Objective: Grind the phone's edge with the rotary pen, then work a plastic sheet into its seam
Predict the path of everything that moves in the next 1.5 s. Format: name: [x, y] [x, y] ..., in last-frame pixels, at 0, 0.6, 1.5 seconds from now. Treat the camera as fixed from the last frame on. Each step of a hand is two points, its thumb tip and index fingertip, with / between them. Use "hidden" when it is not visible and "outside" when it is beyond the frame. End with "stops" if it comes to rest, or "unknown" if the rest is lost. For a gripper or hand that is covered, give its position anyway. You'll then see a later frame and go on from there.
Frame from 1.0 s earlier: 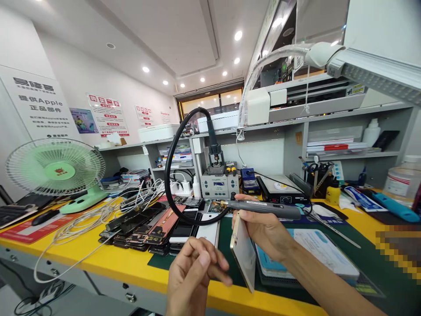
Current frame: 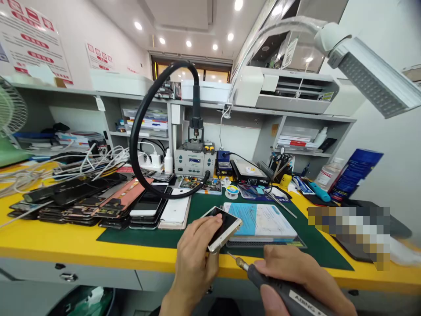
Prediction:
dark gray rotary pen: [289, 297] [286, 306] [278, 303]
left hand: [212, 240]/[224, 222] [213, 244]/[226, 231] [215, 245]/[227, 232]
right hand: [259, 280]/[256, 271] [251, 290]/[244, 270] [250, 293]/[244, 273]

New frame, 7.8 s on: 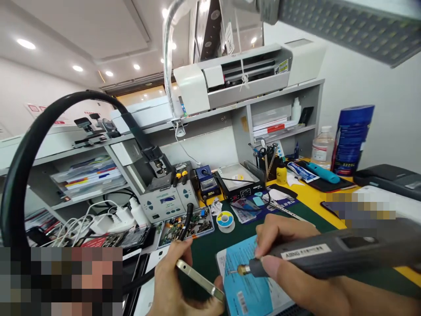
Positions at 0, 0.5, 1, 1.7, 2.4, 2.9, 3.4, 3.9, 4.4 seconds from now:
white and gold smartphone: [197, 283] [204, 285] [212, 267] [214, 261] [213, 261] [213, 260] [212, 258] stops
dark gray rotary pen: [326, 254] [314, 302] [331, 260] [316, 248] [326, 272] [320, 269] [317, 268] [315, 266] [316, 256]
left hand: [209, 270]/[189, 240] [211, 277]/[196, 243] [215, 274]/[209, 228] [233, 270]/[220, 234] [225, 263]/[220, 234] [225, 264]/[220, 231] [226, 263]/[220, 226] stops
right hand: [262, 257]/[266, 266] [252, 286]/[258, 298] [261, 254]/[277, 270] [269, 250]/[271, 262] [274, 263]/[267, 268] [269, 261]/[267, 268] [264, 260]/[263, 268] [265, 258]/[261, 263] [265, 253]/[262, 260]

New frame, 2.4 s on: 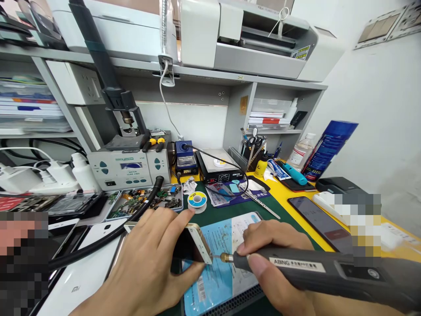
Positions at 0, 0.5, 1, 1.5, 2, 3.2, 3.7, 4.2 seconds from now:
dark gray rotary pen: [316, 269] [311, 266] [308, 264] [307, 262] [304, 250] [301, 242] [302, 241] [299, 237]
left hand: [190, 245]/[193, 214] [190, 246]/[193, 210] [192, 245]/[194, 205] [194, 246]/[196, 201] [194, 245]/[196, 203] stops
right hand: [254, 252]/[245, 258] [250, 250]/[245, 258] [244, 249]/[240, 257] [245, 247]/[238, 251] [244, 241]/[238, 247] [242, 233]/[238, 244] [242, 231]/[238, 242] [243, 229]/[239, 241]

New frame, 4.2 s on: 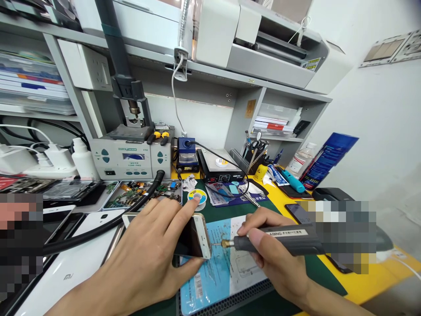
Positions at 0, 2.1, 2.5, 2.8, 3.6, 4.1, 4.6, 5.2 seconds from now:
dark gray rotary pen: [303, 240] [276, 197] [315, 247] [319, 251] [314, 250] [316, 255] [319, 259] [319, 260]
left hand: [193, 241]/[198, 201] [186, 240]/[195, 205] [195, 249]/[197, 205] stops
right hand: [247, 228]/[241, 240] [262, 183]/[251, 198] [242, 241]/[245, 256] [243, 241]/[244, 255] [240, 244]/[241, 258] [240, 248]/[241, 259] [243, 249]/[241, 262] [244, 248]/[243, 264]

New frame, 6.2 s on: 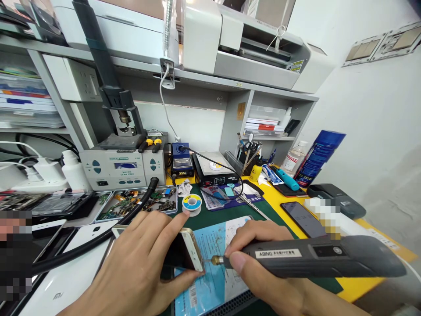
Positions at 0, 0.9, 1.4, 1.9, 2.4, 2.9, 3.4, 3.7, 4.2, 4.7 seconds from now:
dark gray rotary pen: [304, 258] [305, 264] [304, 271] [306, 271] [306, 277] [307, 275] [308, 289] [313, 289] [310, 297] [306, 295]
left hand: [190, 255]/[187, 215] [193, 257]/[183, 238] [190, 259]/[179, 245] [189, 259]/[179, 247] [192, 259]/[179, 244] [192, 260]/[179, 244] [193, 261]/[180, 244] [189, 260]/[181, 244] [190, 261]/[182, 242] [189, 263]/[188, 227]
right hand: [232, 254]/[231, 267] [233, 257]/[230, 268] [242, 263]/[232, 272] [239, 264]/[229, 272] [240, 262]/[229, 270] [236, 266]/[230, 275] [231, 271]/[224, 276] [238, 269]/[231, 272] [234, 274]/[228, 280] [238, 275]/[230, 281]

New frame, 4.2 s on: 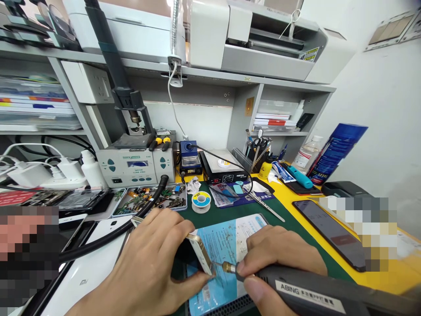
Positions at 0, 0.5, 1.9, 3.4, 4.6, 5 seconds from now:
dark gray rotary pen: [332, 300] [328, 298] [326, 286] [321, 275] stops
left hand: [202, 257]/[194, 238] [201, 258]/[200, 224] stops
right hand: [247, 272]/[243, 278] [252, 273]/[244, 279] [250, 262]/[241, 271] [248, 261]/[240, 268] [247, 256]/[241, 267] [245, 261]/[242, 270]

